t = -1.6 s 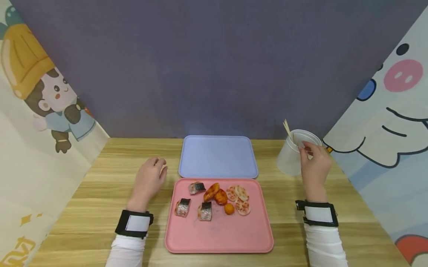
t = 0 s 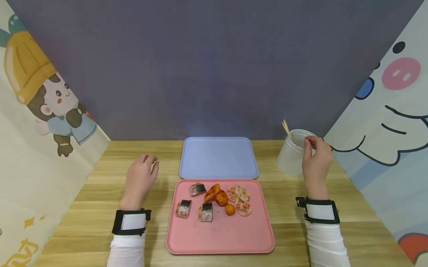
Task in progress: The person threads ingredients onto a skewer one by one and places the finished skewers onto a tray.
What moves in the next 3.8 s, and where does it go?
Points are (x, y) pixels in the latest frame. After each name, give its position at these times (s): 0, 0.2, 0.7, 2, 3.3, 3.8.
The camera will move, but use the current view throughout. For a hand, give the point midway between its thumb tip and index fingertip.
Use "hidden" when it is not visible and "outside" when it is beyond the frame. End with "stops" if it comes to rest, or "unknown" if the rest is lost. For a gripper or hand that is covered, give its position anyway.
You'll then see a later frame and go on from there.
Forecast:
bamboo skewer: hidden hidden (314, 143) (251, 160) (240, 160) (234, 169)
left hand: (157, 162) (160, 159) (166, 154) (205, 153) (236, 167) (235, 162)
right hand: (312, 138) (317, 136) (338, 134) (276, 152) (262, 153) (268, 152)

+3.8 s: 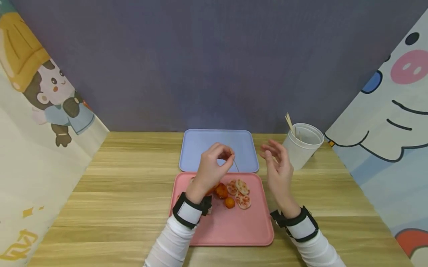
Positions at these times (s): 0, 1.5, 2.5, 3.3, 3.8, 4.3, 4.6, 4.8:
bamboo skewer: (235, 164) (241, 145) (274, 140) (273, 140) (260, 140) (254, 137) (249, 137) (246, 137)
lotus root slice: (242, 187) (242, 187) hidden hidden (227, 165) (217, 154) (207, 147) (202, 144)
left hand: (236, 157) (245, 164) (247, 190) (247, 187) (232, 165) (221, 154) (211, 147) (205, 143)
right hand: (271, 148) (268, 165) (300, 165) (300, 163) (291, 158) (285, 154) (281, 153) (278, 153)

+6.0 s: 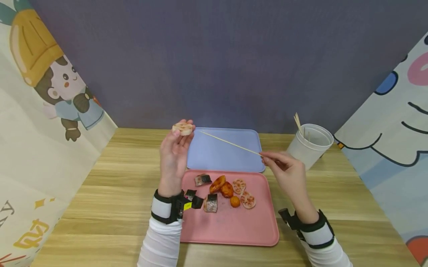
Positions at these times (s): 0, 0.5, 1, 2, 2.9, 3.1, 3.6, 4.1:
lotus root slice: (183, 128) (187, 129) (191, 129) (194, 131) (201, 132) (203, 133) (206, 138) (206, 140)
left hand: (183, 125) (188, 126) (191, 126) (194, 127) (203, 129) (203, 131) (207, 136) (208, 138)

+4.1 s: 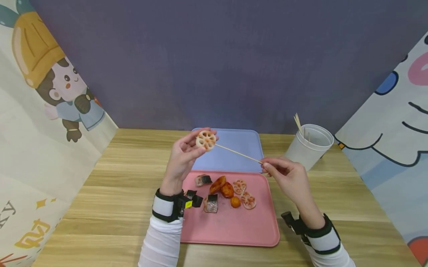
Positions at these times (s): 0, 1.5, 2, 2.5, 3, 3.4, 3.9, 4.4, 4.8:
bamboo skewer: (232, 151) (223, 155) (220, 156) (217, 157) (218, 153) (223, 152) (258, 138) (281, 139) (287, 137)
lotus root slice: (206, 140) (230, 158) (228, 159) (238, 166) (239, 165) (242, 164) (275, 153) (297, 156) (303, 156)
left hand: (208, 138) (233, 158) (230, 159) (242, 166) (244, 166) (247, 164) (255, 187) (256, 204) (253, 204)
right hand: (266, 164) (259, 172) (257, 173) (254, 173) (253, 173) (256, 173) (286, 163) (308, 166) (315, 165)

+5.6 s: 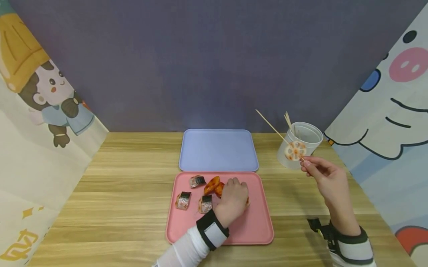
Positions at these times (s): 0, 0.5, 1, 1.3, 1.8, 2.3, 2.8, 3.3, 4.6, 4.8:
bamboo skewer: (280, 135) (280, 135) (279, 135) (278, 135) (261, 136) (252, 133) (246, 131) (238, 130) (220, 150) (220, 150)
lotus root slice: (296, 151) (296, 151) (295, 151) (293, 151) (277, 149) (269, 148) (262, 144) (256, 143) (243, 160) (243, 160)
lotus root slice: hidden hidden hidden hidden (240, 182) (229, 168) (220, 155) (203, 142) (174, 129) (176, 129)
left hand: (245, 198) (246, 198) (246, 199) (247, 196) (244, 184) (235, 169) (224, 155) (206, 142) (176, 127) (177, 127)
right hand: (307, 160) (307, 160) (307, 161) (305, 160) (291, 158) (282, 156) (276, 153) (268, 152) (257, 168) (257, 168)

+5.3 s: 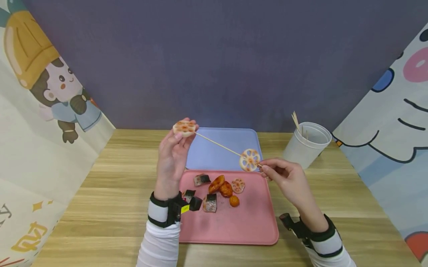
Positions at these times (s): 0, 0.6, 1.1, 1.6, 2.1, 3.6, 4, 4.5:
lotus root slice: (185, 128) (184, 128) (187, 128) (192, 131) (192, 133) (207, 139) (226, 151) (231, 153)
left hand: (185, 126) (184, 125) (188, 126) (192, 128) (192, 129) (207, 139) (225, 148) (233, 153)

